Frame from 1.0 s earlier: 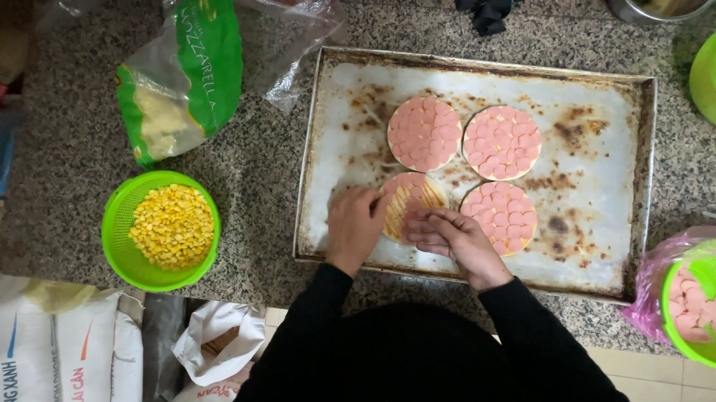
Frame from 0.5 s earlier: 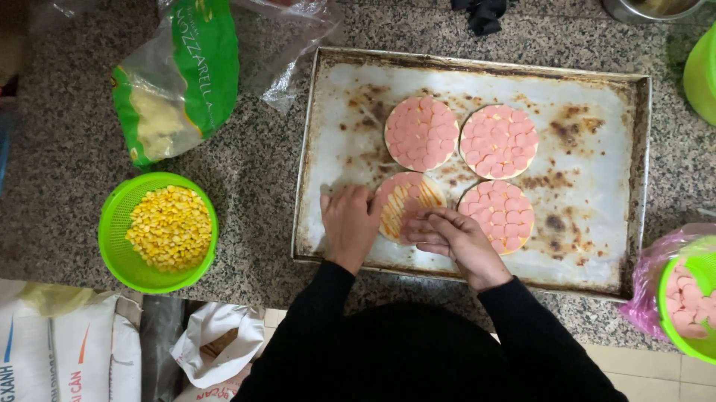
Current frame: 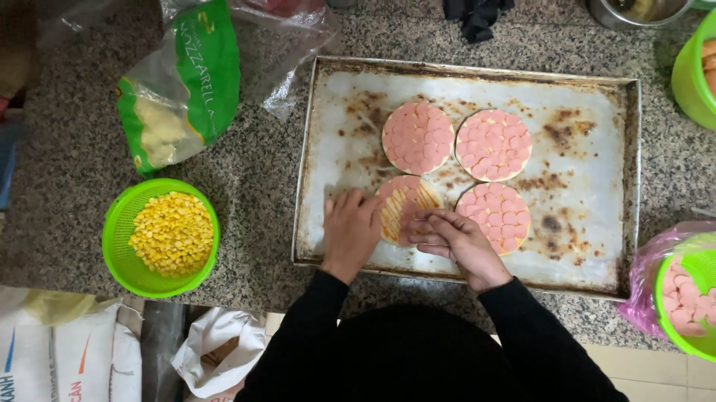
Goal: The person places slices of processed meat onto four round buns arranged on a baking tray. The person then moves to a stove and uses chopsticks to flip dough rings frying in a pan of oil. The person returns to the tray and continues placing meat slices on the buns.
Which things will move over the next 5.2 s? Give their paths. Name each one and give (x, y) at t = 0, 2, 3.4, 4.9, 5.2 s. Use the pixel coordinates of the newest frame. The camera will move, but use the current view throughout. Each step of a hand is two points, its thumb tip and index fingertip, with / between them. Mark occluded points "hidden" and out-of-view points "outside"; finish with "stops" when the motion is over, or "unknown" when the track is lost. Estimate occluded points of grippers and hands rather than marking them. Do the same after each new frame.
right hand: (431, 218)/(416, 214) outside outside outside outside

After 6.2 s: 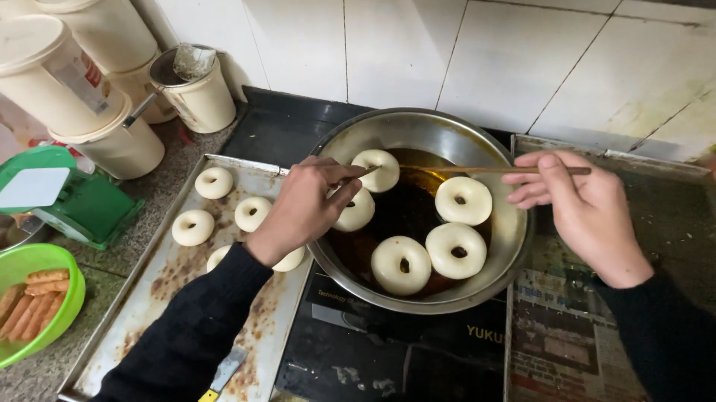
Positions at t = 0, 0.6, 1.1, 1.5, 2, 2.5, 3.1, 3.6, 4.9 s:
wooden chopstick: (358, 173) (335, 165) (343, 182) (349, 188) (346, 171) (359, 177) (327, 174) (338, 182) (361, 174)
wooden chopstick: (498, 170) (485, 161) (475, 172) (469, 181) (463, 178) (484, 181) (473, 175) (474, 173) (489, 178)
dough ring: (376, 170) (395, 179) (395, 179) (404, 188) (399, 182) (400, 182) (398, 183) (398, 184) (397, 178)
left hand: (360, 185)/(365, 173) (322, 163)/(328, 168) (340, 180)/(341, 182) (341, 183)/(346, 190) (331, 170)/(340, 177) (350, 179)/(358, 172) (313, 170)/(319, 170) (327, 178)/(335, 175) (345, 175)/(355, 174)
right hand: (541, 161)/(514, 166) (508, 163)/(492, 159) (496, 178)/(484, 172) (487, 185)/(474, 183) (485, 170)/(469, 176) (513, 170)/(495, 183) (504, 170)/(485, 172) (502, 169)/(486, 171) (513, 170)/(493, 179)

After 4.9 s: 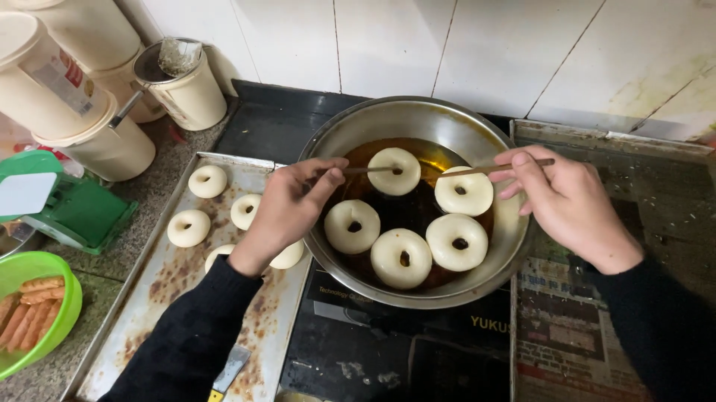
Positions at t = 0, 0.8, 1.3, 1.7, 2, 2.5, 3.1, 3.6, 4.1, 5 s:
wooden chopstick: (356, 170) (391, 208) (449, 237) outside outside outside outside hidden hidden hidden
wooden chopstick: (490, 169) (492, 208) (573, 217) outside outside outside outside hidden hidden hidden
left hand: (339, 171)/(349, 169) (371, 243)/(378, 222) (411, 272)/(419, 246) outside outside outside outside outside unknown
right hand: (515, 159)/(493, 169) (510, 204)/(493, 195) (563, 252)/(536, 223) outside outside outside outside outside unknown

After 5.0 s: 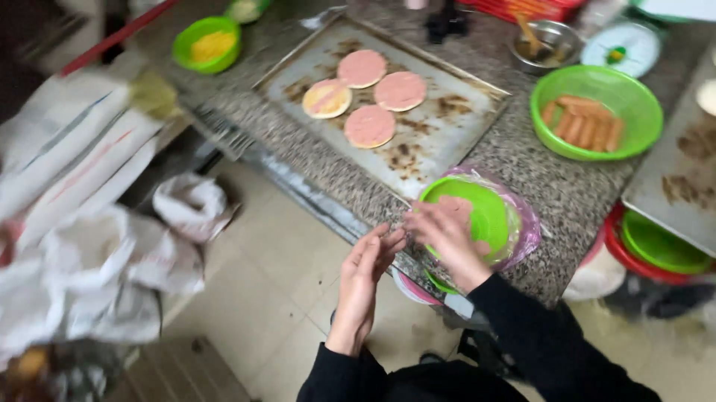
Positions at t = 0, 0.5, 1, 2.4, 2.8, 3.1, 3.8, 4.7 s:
handful of pink meat slices: hidden (461, 235) (474, 220) (334, 37) (334, 49) (329, 61) (329, 78) (325, 85)
left hand: (375, 238)/(389, 226) (368, 170)/(386, 172) (397, 137)/(411, 143) (331, 37)/(335, 37) (332, 47)/(333, 49) (324, 43)/(326, 50) (306, 68)/(307, 73) (302, 78)/(299, 86)
right hand: (418, 219)/(411, 207) (441, 241)/(470, 217) (476, 212)/(479, 215) (335, 33)/(336, 39) (332, 45)/(336, 50) (333, 68)/(333, 72) (329, 73)/(329, 77) (329, 83)/(325, 87)

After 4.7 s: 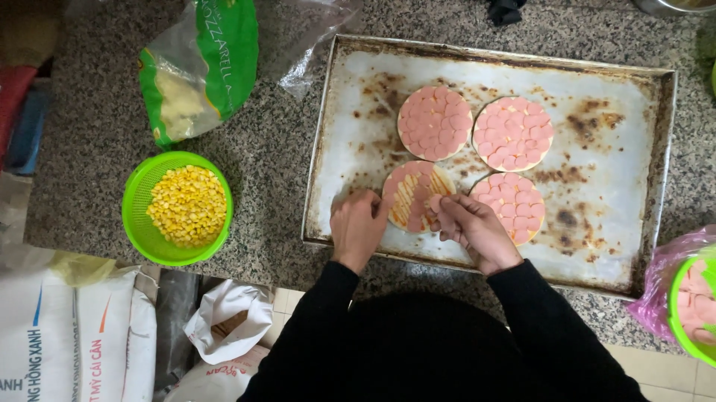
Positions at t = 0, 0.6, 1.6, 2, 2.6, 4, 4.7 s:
handful of pink meat slices: (436, 203) (433, 216) (446, 213) (442, 216) (438, 220) (447, 213) (444, 214)
left hand: (385, 202)/(380, 210) (423, 216)/(426, 209) (395, 216)/(388, 219) (393, 214)/(387, 221) (385, 210)/(383, 211) (437, 219)/(437, 213) (416, 202)/(408, 204)
right hand: (444, 200)/(437, 205) (429, 209)/(423, 214) (448, 205)/(443, 210) (440, 208)/(435, 211) (434, 217)/(427, 209) (457, 198)/(432, 206) (444, 208)/(439, 204)

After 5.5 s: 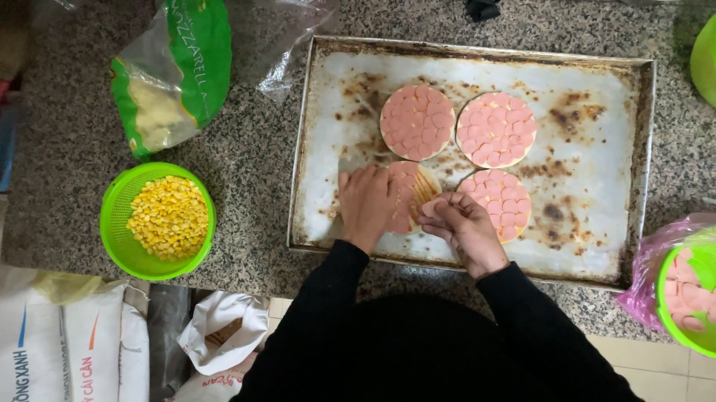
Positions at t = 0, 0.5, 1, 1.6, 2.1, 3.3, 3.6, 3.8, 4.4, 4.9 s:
left hand: (397, 183)/(386, 188) (425, 205)/(416, 200) (417, 213)/(418, 208) (427, 214)/(424, 213) (435, 220)/(432, 218) (393, 192)/(382, 202) (421, 203)/(414, 202) (426, 209)/(420, 207) (394, 214)/(391, 214) (391, 206)/(382, 216)
right hand: (436, 202)/(434, 199) (437, 202)/(430, 199) (436, 204)/(422, 202) (436, 201)/(428, 199) (438, 202)/(432, 205) (439, 203)/(436, 202) (437, 202)/(431, 201) (427, 211)/(422, 199) (440, 217)/(436, 198) (433, 209)/(428, 202)

